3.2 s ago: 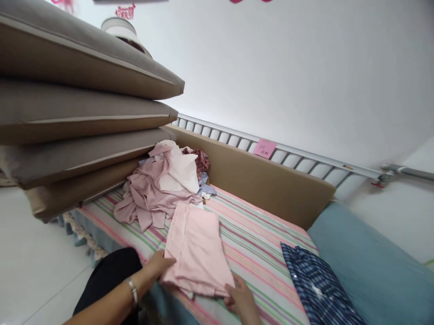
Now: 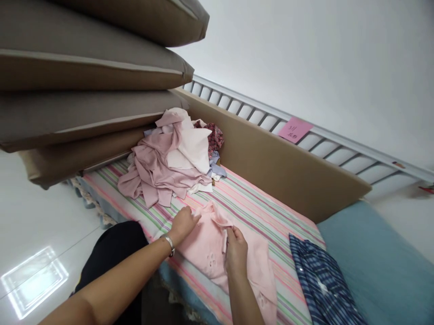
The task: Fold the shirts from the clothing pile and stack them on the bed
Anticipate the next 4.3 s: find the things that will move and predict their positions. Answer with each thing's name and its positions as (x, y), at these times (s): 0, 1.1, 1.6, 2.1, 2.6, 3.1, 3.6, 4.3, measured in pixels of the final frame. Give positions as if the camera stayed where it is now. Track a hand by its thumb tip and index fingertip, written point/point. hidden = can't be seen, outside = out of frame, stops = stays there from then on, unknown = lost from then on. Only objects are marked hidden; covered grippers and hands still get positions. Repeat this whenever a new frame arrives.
peach-pink folded shirt: (224, 255) (226, 256) (239, 256) (230, 253) (229, 250) (225, 248) (264, 293) outside
left hand: (199, 215)/(194, 215) (211, 212)/(210, 221) unknown
right hand: (228, 226)/(225, 226) (231, 224)/(229, 225) (219, 229)/(215, 227) (182, 252)/(185, 234) (271, 286)/(266, 279) (264, 267)/(254, 267) outside/(299, 307) outside

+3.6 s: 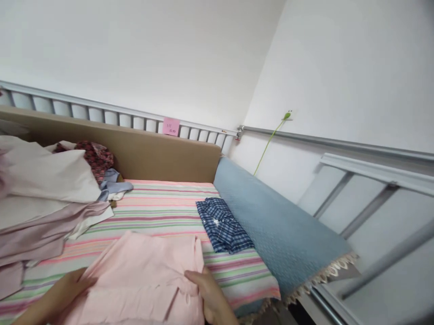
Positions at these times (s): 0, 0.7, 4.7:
peach-pink folded shirt: (146, 282) (247, 200) (202, 233)
mauve striped button-up shirt: (31, 242) hidden (75, 275)
right hand: (186, 272)/(182, 261) (246, 220)/(249, 223) (156, 273)/(160, 261)

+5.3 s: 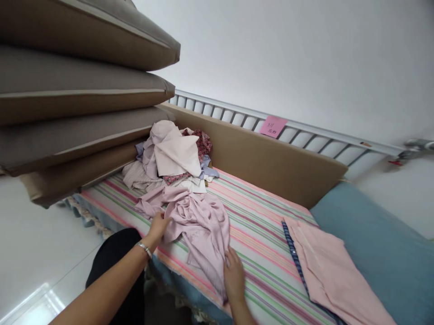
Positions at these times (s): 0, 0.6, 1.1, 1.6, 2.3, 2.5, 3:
mauve striped button-up shirt: (198, 226) (202, 229) (200, 231) (204, 234) (201, 237) (200, 235) (199, 232)
left hand: (171, 215)/(170, 215) (216, 292)/(230, 273) (211, 285)/(213, 282) (185, 246)/(199, 233) (187, 216)/(185, 220) (194, 235)/(190, 252) (188, 238)/(191, 233)
right hand: (224, 254)/(224, 249) (233, 257)/(233, 251) (215, 271)/(216, 251) (222, 272)/(217, 260) (226, 256)/(221, 251) (227, 252)/(220, 244) (198, 266)/(194, 254)

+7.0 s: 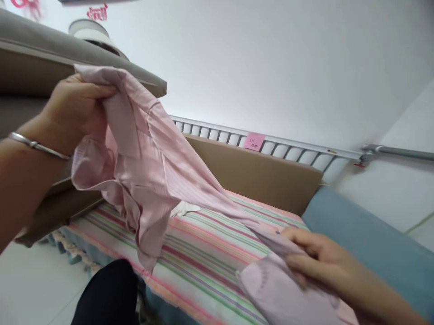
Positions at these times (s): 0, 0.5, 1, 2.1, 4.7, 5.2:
mauve striped button-up shirt: (146, 167) (211, 216) hidden (204, 254) (201, 246) (202, 243)
left hand: (115, 98)/(123, 81) (226, 167)/(225, 166) unknown
right hand: (285, 259)/(289, 264) (301, 220)/(301, 226) (233, 251)/(231, 253) (247, 261)/(246, 261) (244, 258)/(243, 262) (243, 257)/(240, 260)

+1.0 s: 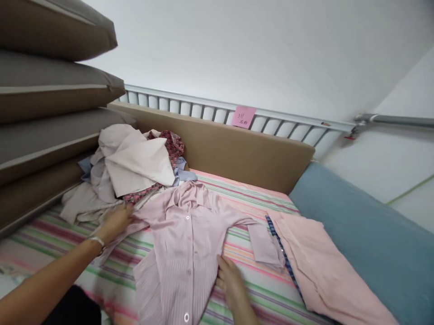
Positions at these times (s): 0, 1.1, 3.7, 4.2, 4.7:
mauve striped button-up shirt: hidden (184, 259) (184, 245) (185, 239) (184, 238)
right hand: (218, 255)/(217, 254) (234, 276)/(234, 271) (232, 256)/(230, 261) (230, 255)/(228, 259) (230, 257)/(225, 259)

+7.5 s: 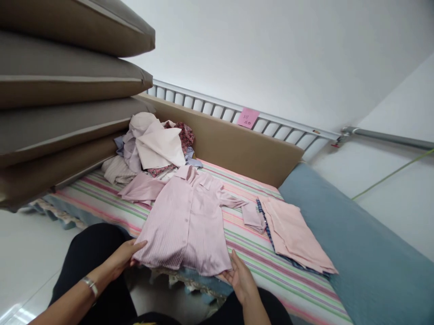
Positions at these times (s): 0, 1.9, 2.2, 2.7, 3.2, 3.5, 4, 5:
mauve striped button-up shirt: (188, 219) (189, 216) (179, 204) (188, 207) (187, 208) (187, 208) (184, 205) (183, 217)
right hand: (230, 250)/(229, 252) (183, 190)/(185, 189) unknown

